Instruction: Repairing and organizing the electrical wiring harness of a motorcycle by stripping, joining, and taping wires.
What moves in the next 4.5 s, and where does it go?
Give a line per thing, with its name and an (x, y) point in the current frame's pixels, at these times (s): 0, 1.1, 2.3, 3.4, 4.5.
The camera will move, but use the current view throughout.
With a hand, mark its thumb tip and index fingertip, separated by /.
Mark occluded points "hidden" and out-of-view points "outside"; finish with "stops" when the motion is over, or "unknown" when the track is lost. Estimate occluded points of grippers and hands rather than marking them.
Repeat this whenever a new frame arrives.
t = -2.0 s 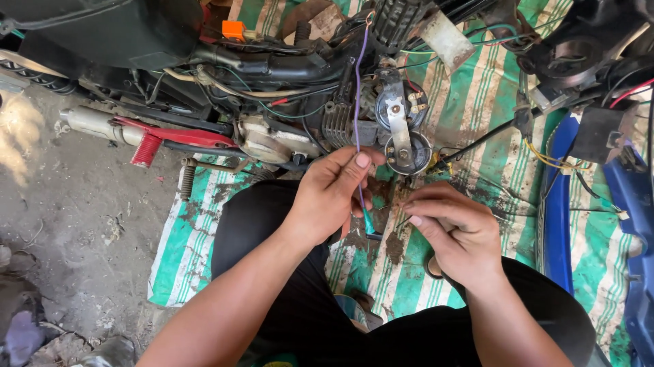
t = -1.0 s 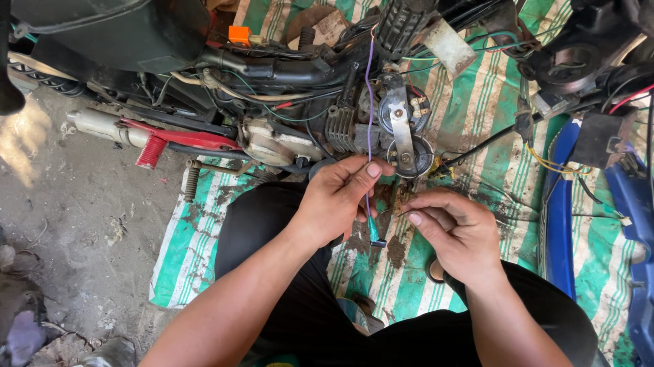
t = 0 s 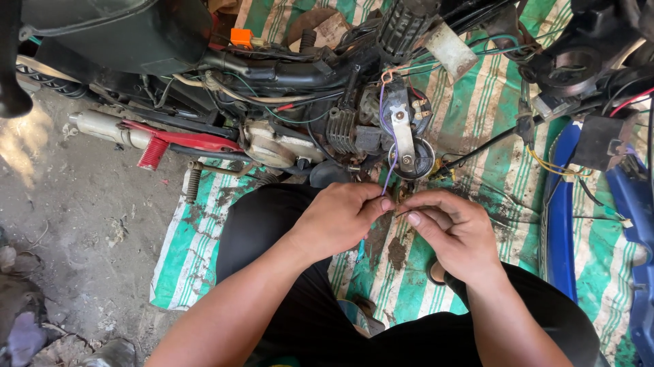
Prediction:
purple wire with teal connector: (394, 158) (397, 162) (369, 148) (372, 147) (334, 135)
left hand: (385, 197)/(388, 203) (384, 195)/(384, 199) (369, 171)/(386, 169) (372, 174)/(388, 172) (393, 200)/(390, 178)
right hand: (411, 217)/(406, 205) (411, 216)/(405, 204) (400, 244)/(384, 229) (391, 245)/(384, 229) (415, 227)/(411, 220)

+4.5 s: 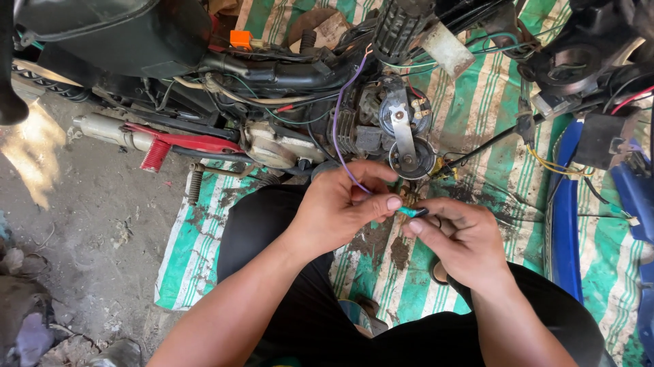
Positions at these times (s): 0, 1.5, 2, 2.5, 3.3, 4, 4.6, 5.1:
purple wire with teal connector: (335, 138) (335, 164) (334, 165) (334, 162) (334, 162) (320, 150) (315, 133) (315, 133)
thin black wire: hidden hidden hidden hidden hidden (431, 187) (463, 144) (462, 144)
left hand: (395, 203)/(391, 180) (405, 205)/(406, 207) (404, 204)/(406, 205) (405, 199)/(408, 199) (406, 201)/(409, 199) (386, 190)/(391, 183) (351, 172)/(353, 161) (354, 174)/(356, 162)
right hand: (416, 229)/(413, 222) (422, 213)/(418, 215) (425, 211)/(420, 214) (423, 211)/(418, 208) (420, 211)/(417, 210) (434, 208)/(427, 203) (488, 193)/(481, 182) (484, 194)/(476, 183)

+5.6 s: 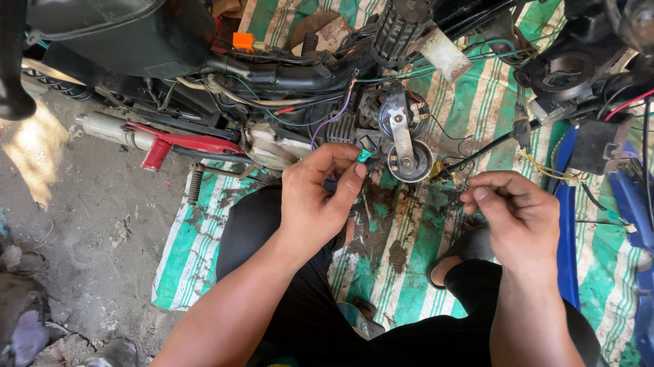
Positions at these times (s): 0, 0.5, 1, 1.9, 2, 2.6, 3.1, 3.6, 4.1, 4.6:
purple wire with teal connector: (317, 133) (317, 132) (317, 133) (317, 139) (317, 139) (317, 141) (317, 139) (316, 139) (319, 132) (282, 108)
thin black wire: (462, 144) (461, 143) (460, 144) (457, 145) (457, 144) (455, 144) (455, 144) (454, 146) (450, 129) (450, 129)
left hand: (358, 172)/(358, 162) (358, 176)/(362, 165) (360, 177)/(364, 167) (371, 188)/(374, 174) (373, 191)/(377, 177) (373, 193)/(377, 180) (373, 192)/(377, 180) (371, 187)/(376, 173) (360, 173)/(360, 163) (222, 120)/(240, 107)
right hand: (481, 194)/(475, 182) (480, 194)/(473, 183) (477, 195)/(471, 184) (475, 195)/(468, 184) (475, 195)/(468, 184) (472, 196)/(465, 185) (472, 195)/(466, 184) (471, 196)/(465, 189) (424, 190)/(451, 158) (431, 172)/(441, 154)

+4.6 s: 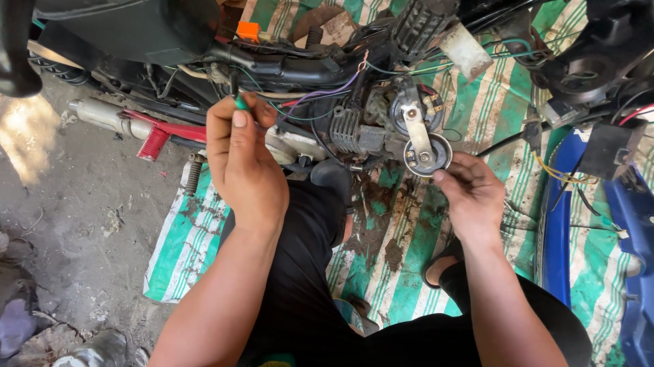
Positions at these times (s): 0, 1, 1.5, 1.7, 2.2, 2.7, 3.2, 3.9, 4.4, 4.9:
purple wire with teal connector: (298, 101) (305, 99) (322, 117) (328, 141) (343, 157) (379, 176) (374, 157) (340, 145) (338, 145) (344, 149)
round horn assembly with metal bracket: (419, 133) (391, 142) (378, 128) (378, 128) (378, 128) (383, 134) (428, 137) stops
thin green wire: (419, 70) (419, 70) (483, 96) (483, 100) (483, 106) (492, 120) (482, 99) (476, 91) stops
left hand: (238, 111)/(255, 99) (245, 112)/(261, 97) (216, 127)/(230, 118) (218, 126)/(241, 119) (261, 124)/(273, 119) (318, 162)/(339, 171) (330, 159)/(349, 160) (274, 124)/(293, 122) (269, 117)/(288, 114) (278, 123)/(297, 112)
right hand: (438, 173)/(449, 155) (395, 200)/(393, 181) (378, 225)/(374, 182) (380, 222)/(374, 185) (405, 199)/(411, 179) (389, 175)/(388, 163) (449, 162)/(456, 171) (459, 158)/(449, 164) (478, 186)/(470, 167) (470, 187)/(476, 180)

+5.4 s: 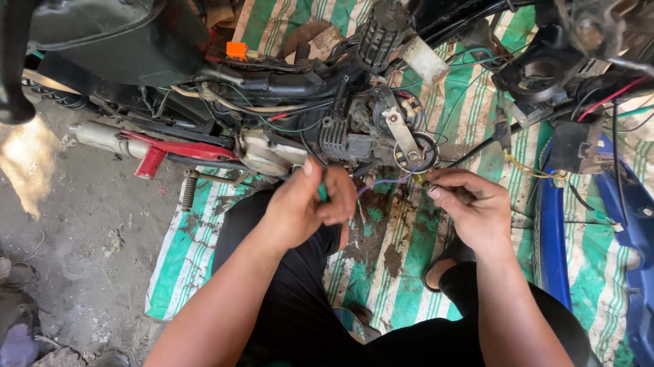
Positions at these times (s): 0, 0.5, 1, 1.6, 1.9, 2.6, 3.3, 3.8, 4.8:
purple wire with teal connector: (370, 186) (401, 206) (408, 210) (387, 207) (332, 215) (350, 216) (369, 213) (391, 223) hidden
thin green wire: (457, 102) (448, 112) (453, 118) (434, 103) (420, 92) (423, 95) (415, 107) (427, 114) (429, 110)
left hand: (309, 161)/(343, 212) (365, 327)/(379, 321) (414, 239)/(419, 234) (410, 185)/(413, 173) (382, 160)/(380, 140) (383, 166)/(398, 148) (377, 170)/(400, 153) (397, 187)/(418, 163) (425, 206)/(423, 202)
right hand: (434, 195)/(438, 187) (425, 202)/(421, 196) (416, 205)/(420, 196) (442, 216)/(423, 190) (511, 194)/(502, 182) (449, 189)/(458, 169) (462, 178)/(462, 164) (433, 217)/(418, 192) (488, 234)/(486, 195)

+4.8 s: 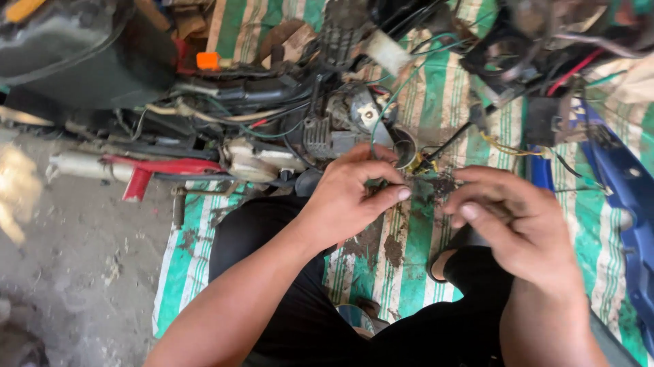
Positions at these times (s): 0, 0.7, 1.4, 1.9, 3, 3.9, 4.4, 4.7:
purple wire with teal connector: hidden (384, 222) (385, 233) (321, 235) hidden (312, 204) (310, 208) (310, 210)
orange-handled wire stripper: hidden outside (484, 353) (440, 199) (409, 190) (366, 283) (375, 315) hidden
thin green wire: (393, 97) hidden hidden hidden (394, 73) (376, 79) (374, 84) (369, 81)
left hand: (403, 193)/(400, 189) (394, 176)/(395, 168) (398, 196)/(400, 192) (370, 169)/(374, 165) (380, 159)/(389, 154) (347, 132)/(354, 125) (364, 146)/(372, 141) (341, 134)/(349, 132)
right hand: (468, 213)/(461, 174) outside outside/(487, 345) (420, 238)/(429, 180) (407, 231)/(415, 176) (404, 304)/(360, 263) (401, 328)/(383, 299) outside/(467, 340)

